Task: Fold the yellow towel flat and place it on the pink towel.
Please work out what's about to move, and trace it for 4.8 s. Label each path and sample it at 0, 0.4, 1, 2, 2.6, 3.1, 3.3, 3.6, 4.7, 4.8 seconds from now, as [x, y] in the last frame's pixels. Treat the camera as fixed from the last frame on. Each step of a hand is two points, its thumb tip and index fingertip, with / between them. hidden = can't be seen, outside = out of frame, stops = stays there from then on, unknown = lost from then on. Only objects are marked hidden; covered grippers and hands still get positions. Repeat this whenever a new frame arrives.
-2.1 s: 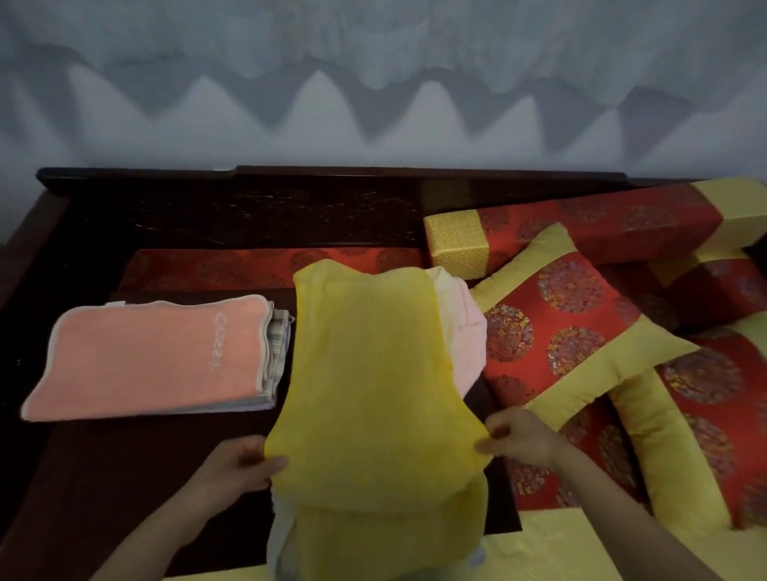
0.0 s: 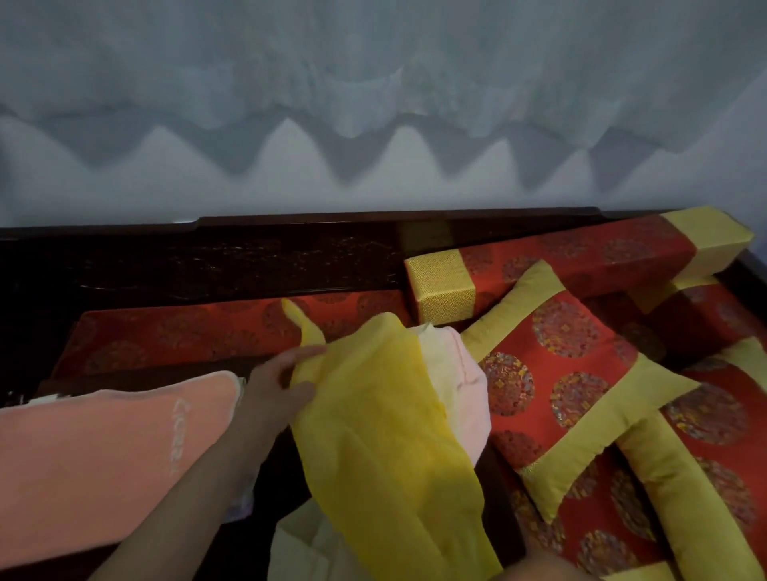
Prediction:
yellow towel: hidden hidden hidden outside [298, 522] [299, 520] hidden hidden hidden [319, 537]

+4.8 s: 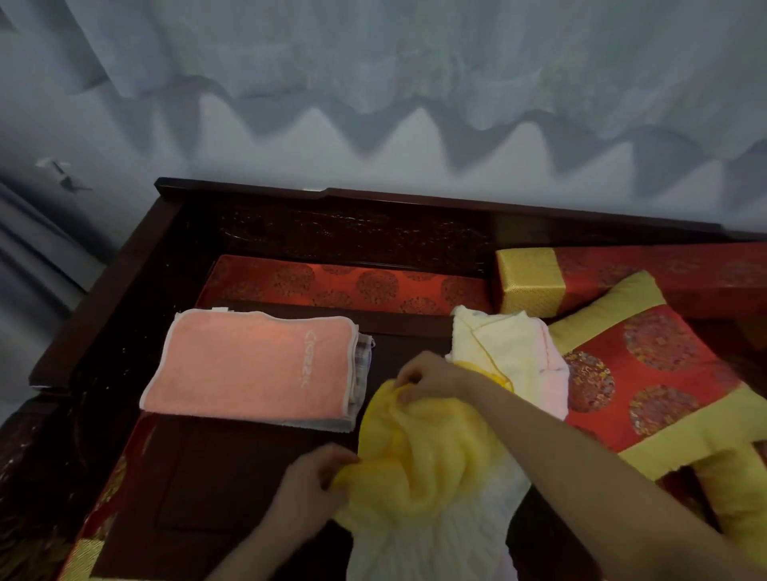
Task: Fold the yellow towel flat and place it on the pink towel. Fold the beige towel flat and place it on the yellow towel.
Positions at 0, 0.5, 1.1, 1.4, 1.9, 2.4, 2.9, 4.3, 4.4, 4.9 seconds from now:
yellow towel: [419, 453] [478, 312] [558, 282] [515, 498] [477, 461] [467, 451] [473, 433] [249, 360] stops
beige towel: [455, 527] [455, 527] [455, 527] [455, 527] [455, 527] [455, 527] [455, 527] [455, 527] [455, 527] [487, 434]
left hand: [340, 497]/[364, 458] [316, 296]/[334, 287] [393, 195]/[422, 178] [373, 536]/[408, 551] [388, 408]/[393, 410] [398, 394]/[398, 383] [410, 379]/[398, 376] [246, 291]/[240, 274] [327, 317]/[326, 303] [461, 419]/[453, 413]
right hand: [400, 400]/[396, 393] [620, 233]/[630, 217] [732, 232]/[752, 226] [676, 520]/[685, 520] [587, 440]/[590, 441] [545, 423]/[555, 413] [566, 407]/[578, 424] [402, 335]/[402, 326] [459, 351]/[455, 342] [513, 379]/[534, 370]

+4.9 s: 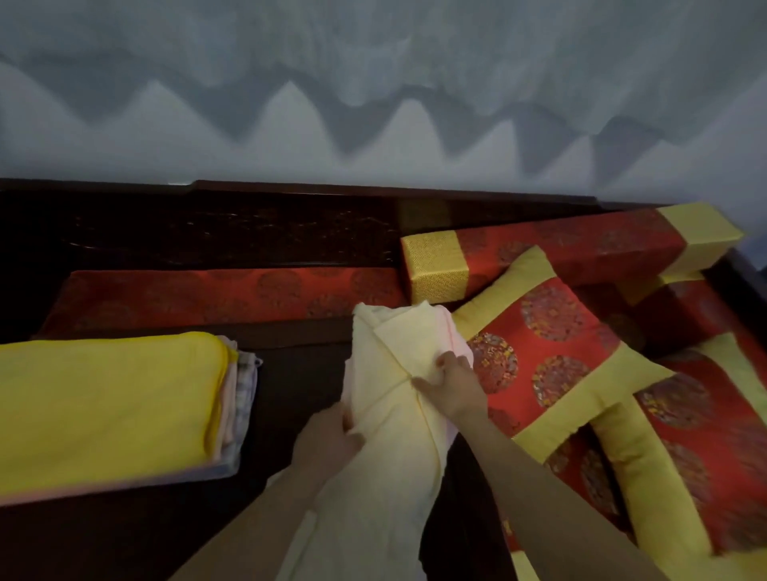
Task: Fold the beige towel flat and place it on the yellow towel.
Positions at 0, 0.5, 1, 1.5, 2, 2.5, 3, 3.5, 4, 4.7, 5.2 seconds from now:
beige towel: [383, 449] [364, 482] [331, 524] [320, 520] [320, 540] [337, 499] [240, 431] [216, 407] [189, 492] [240, 526] [223, 497]
left hand: [361, 433]/[351, 428] [318, 526]/[287, 514] [214, 482]/[229, 483] [252, 407]/[243, 388] outside [256, 480]/[264, 454] [13, 231]/[37, 225] outside [126, 321]/[126, 317] [167, 419]/[206, 374] [52, 398]/[66, 366]
right hand: [414, 377]/[437, 362] [409, 359]/[411, 352] [454, 466]/[482, 478] [405, 478]/[425, 482] [390, 482]/[369, 481] [346, 425]/[326, 421] [410, 300]/[419, 292] [540, 296]/[517, 264] [338, 524]/[284, 558] [210, 402]/[231, 395] [296, 466]/[294, 467]

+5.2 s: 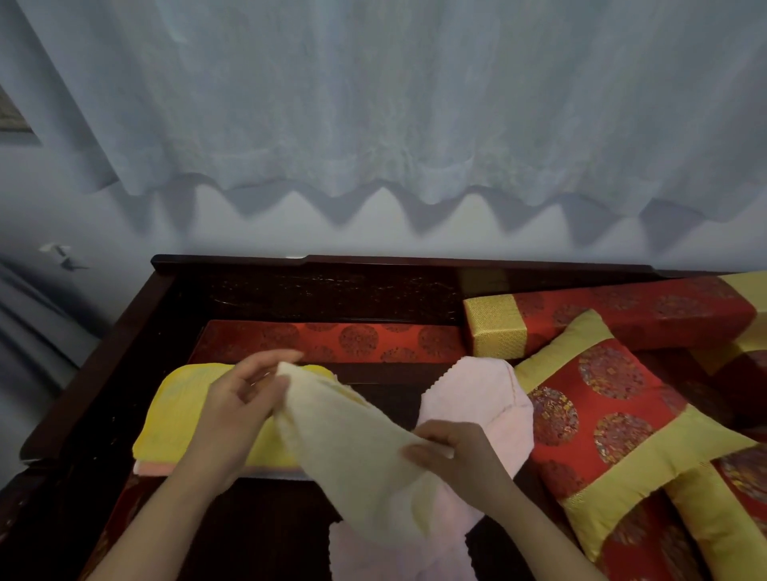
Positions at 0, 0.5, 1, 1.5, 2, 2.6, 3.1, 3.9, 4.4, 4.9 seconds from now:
beige towel: [360, 458] [309, 485] [307, 475] [388, 288] [436, 409] [460, 307] [447, 471] [476, 347] [446, 505] [444, 502]
left hand: [287, 377]/[301, 359] [200, 456]/[205, 444] [208, 445]/[213, 432] [258, 245]/[265, 234] [357, 407]/[370, 409] [352, 362]/[361, 366] [322, 544]/[342, 524] [347, 327]/[358, 326] [326, 573]/outside [410, 433]/[402, 435]
right hand: [405, 444]/[402, 447] [371, 557]/[382, 566] [377, 503]/[367, 493] [509, 226]/[514, 223] [509, 416]/[494, 407] [536, 384]/[520, 387] [559, 524]/[546, 523] [634, 357]/[628, 354] outside [527, 567]/[516, 563]

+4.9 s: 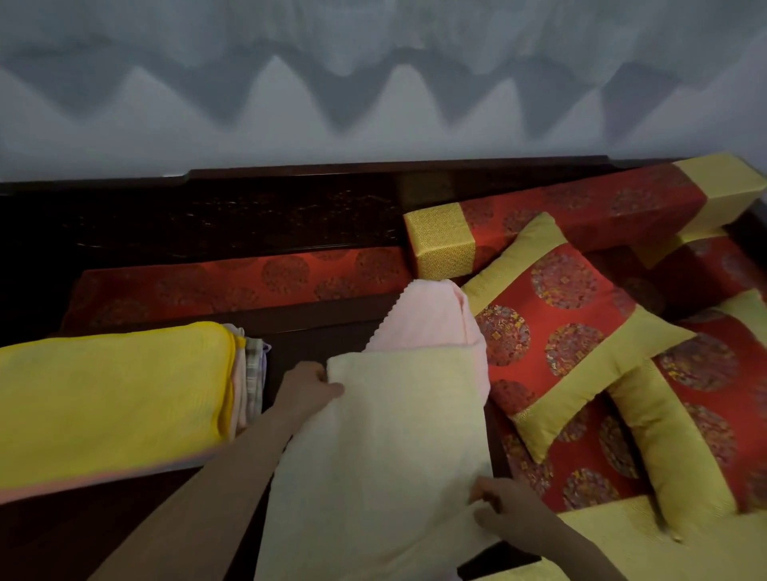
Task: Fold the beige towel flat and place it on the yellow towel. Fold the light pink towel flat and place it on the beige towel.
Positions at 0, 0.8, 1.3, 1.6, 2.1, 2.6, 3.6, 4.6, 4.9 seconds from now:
beige towel: [386, 461] [391, 461] [380, 464] [380, 451] [385, 402] [384, 408] [73, 404] [54, 407] [54, 407]
light pink towel with scalloped edge: [431, 323] [431, 323] [431, 323] [431, 323] [431, 323] [431, 323] [431, 323] [409, 447] [389, 448]
left hand: [340, 388]/[331, 392] [352, 395]/[356, 404] [292, 388]/[286, 377] [314, 549]/[330, 500] [293, 382]/[288, 379] [324, 408]/[308, 408] outside outside/[321, 549] [290, 442]/[290, 431]
right hand: [480, 512]/[468, 511] [481, 512]/[474, 512] [480, 514]/[475, 515] [504, 477]/[503, 482] [462, 340]/[461, 341] [451, 378]/[467, 368] [208, 353]/[218, 353] [431, 445]/[457, 401] [422, 468]/[417, 404]

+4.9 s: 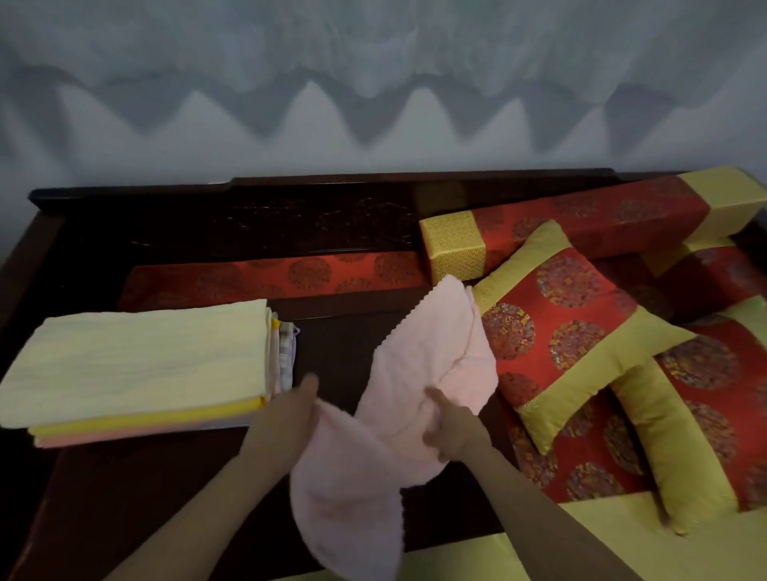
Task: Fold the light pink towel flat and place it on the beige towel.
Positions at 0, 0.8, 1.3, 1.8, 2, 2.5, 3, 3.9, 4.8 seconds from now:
light pink towel with scalloped edge: [401, 419] [361, 403] [277, 287] [338, 356] [374, 348] [387, 376] [380, 391] [338, 396] [335, 391]
left hand: [318, 400]/[319, 391] [199, 333]/[209, 331] outside [314, 205]/[317, 195] [327, 235]/[334, 225] [357, 282]/[375, 266] [351, 300]/[368, 298] [232, 415]/[237, 416] [234, 401]/[244, 382]
right hand: [431, 436]/[428, 382] [472, 439]/[463, 410] [519, 377]/[533, 374] [382, 297]/[361, 293] [379, 266]/[391, 248] [368, 293]/[392, 271] [368, 339]/[377, 297] [378, 322]/[367, 323] [348, 302]/[349, 301]

